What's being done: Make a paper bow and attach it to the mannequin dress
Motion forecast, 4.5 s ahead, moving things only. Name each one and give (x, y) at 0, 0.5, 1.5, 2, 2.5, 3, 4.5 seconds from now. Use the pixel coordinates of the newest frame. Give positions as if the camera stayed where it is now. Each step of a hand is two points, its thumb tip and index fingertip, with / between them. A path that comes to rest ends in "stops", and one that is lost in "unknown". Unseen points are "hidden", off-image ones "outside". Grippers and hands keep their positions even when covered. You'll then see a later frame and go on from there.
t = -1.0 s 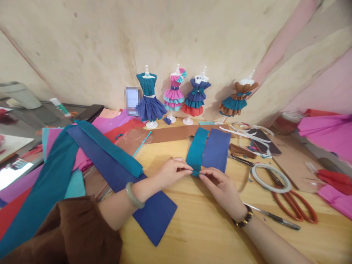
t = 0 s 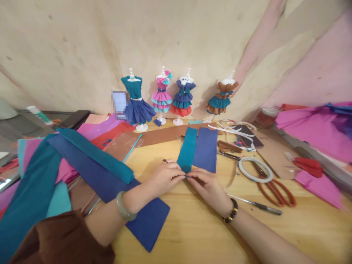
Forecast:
small black thread snips: (229, 155) (229, 155) (229, 155) (224, 153) (221, 172) (199, 175) (203, 179)
left hand: (185, 176)/(186, 178) (178, 165)/(182, 167) (178, 164)/(181, 166) (177, 163)/(180, 164) (183, 168)/(186, 171) (182, 170)/(184, 172) (176, 166)/(181, 167)
right hand: (188, 178)/(184, 179) (231, 149)/(225, 145) (266, 181)/(265, 178) (233, 157)/(224, 152) (206, 174)/(205, 162) (191, 173)/(186, 173) (192, 174)/(188, 174)

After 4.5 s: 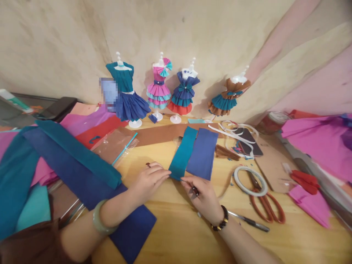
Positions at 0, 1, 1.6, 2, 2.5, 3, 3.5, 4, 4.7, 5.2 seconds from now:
long teal paper strip: (183, 153) (183, 159) (182, 156) (179, 158) stops
small black thread snips: (195, 191) (183, 207) (183, 197) (185, 207) (184, 205) (180, 202) (180, 200) (179, 200) stops
left hand: (167, 175)/(172, 175) (170, 178)/(169, 182) (167, 176)/(165, 175) (161, 176)/(164, 171) (163, 179)/(165, 173) (164, 180)/(166, 174) stops
right hand: (184, 184)/(179, 183) (177, 193)/(173, 188) (179, 183)/(178, 197) (176, 191)/(176, 206) (176, 189)/(175, 205) (175, 189)/(175, 204) (175, 189)/(176, 204) (173, 189)/(176, 204) stops

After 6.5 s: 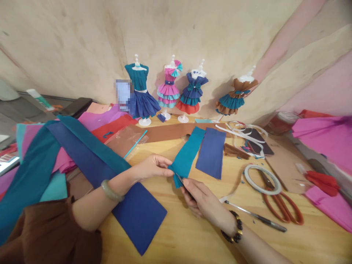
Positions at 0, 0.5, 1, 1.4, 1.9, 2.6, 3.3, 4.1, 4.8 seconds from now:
small black thread snips: (186, 188) (184, 183) (182, 182) (181, 181) (182, 182) (182, 184) (184, 189) (186, 190) (189, 190)
left hand: (174, 176)/(177, 171) (174, 175)/(175, 166) (175, 177)/(172, 170) (174, 177)/(175, 168) (175, 179)/(177, 167) (175, 183)/(176, 173) (174, 187)/(178, 175) (175, 185)/(176, 167) (179, 190)/(187, 169)
right hand: (182, 177)/(184, 195) (181, 177)/(183, 190) (180, 179)/(184, 193) (181, 179)/(183, 193) (180, 178)/(186, 195) (179, 179)/(184, 193) (180, 178)/(187, 196) (182, 177)/(189, 198) (189, 185)/(192, 206)

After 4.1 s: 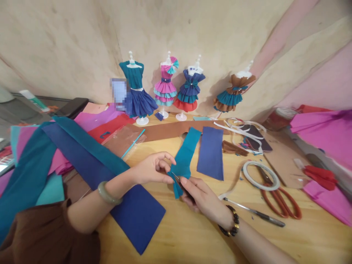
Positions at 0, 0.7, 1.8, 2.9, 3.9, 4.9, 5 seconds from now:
small teal paper piece: hidden hidden (179, 176) (178, 169) (179, 168) (197, 165) (199, 164)
small black thread snips: (184, 188) (187, 189) (207, 157) (210, 161) stops
left hand: (173, 184)/(174, 166) (177, 189)/(184, 168) (177, 173)/(174, 164) (178, 172)/(178, 161) (176, 170)/(172, 167) (179, 174)/(179, 162) (180, 173)/(179, 162)
right hand: (180, 176)/(188, 196) (186, 184)/(190, 205) (202, 155)/(198, 151) (182, 174)/(179, 174) (184, 172)/(180, 171) (198, 165)/(196, 169) (201, 164)/(198, 168)

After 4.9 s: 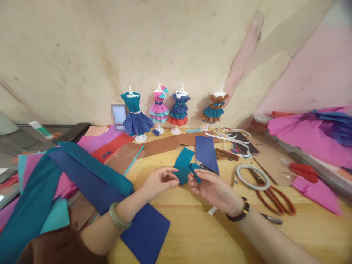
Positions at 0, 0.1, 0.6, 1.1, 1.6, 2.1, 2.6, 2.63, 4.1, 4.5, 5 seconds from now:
small teal paper piece: (194, 172) (196, 171) (185, 185) (183, 189) (181, 189) (178, 184) (177, 186) (177, 186) (188, 182) (171, 153) (139, 121)
left hand: (180, 183)/(178, 172) (180, 183)/(179, 173) (182, 192)/(183, 177) (184, 193)/(183, 183) (182, 194)/(182, 188) (179, 186)/(177, 183) (181, 191)/(177, 186) (181, 191)/(178, 187) (161, 157)/(157, 150) (131, 124)/(118, 114) (137, 119)/(122, 106)
right hand: (194, 173)/(193, 176) (197, 171)/(195, 176) (186, 184)/(185, 187) (182, 187)/(182, 192) (182, 187)/(182, 189) (184, 181)/(179, 185) (184, 191)/(180, 190) (184, 191)/(180, 190) (190, 184)/(186, 183) (178, 154)/(175, 156) (143, 121)/(143, 123)

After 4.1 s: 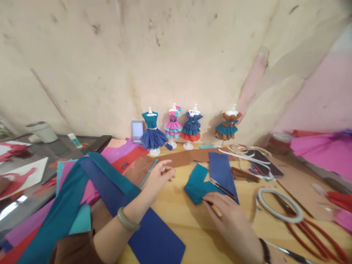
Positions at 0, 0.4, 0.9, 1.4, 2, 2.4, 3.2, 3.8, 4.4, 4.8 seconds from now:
small teal paper piece: (202, 199) (185, 167) (155, 135) (150, 131) (151, 130) stops
left hand: (176, 170)/(171, 163) (148, 137)/(138, 128) (153, 133)/(141, 121) (152, 133)/(142, 122) (152, 134)/(146, 127) (154, 132)/(148, 129) (154, 131)/(150, 128) (148, 124)/(150, 128) (151, 128)/(149, 128) (151, 128)/(149, 128)
right hand: (205, 202)/(201, 200) (192, 169)/(189, 170) (159, 135)/(158, 136) (154, 131)/(155, 133) (155, 130)/(155, 131) (157, 132)/(157, 134) (156, 128)/(155, 129) stops

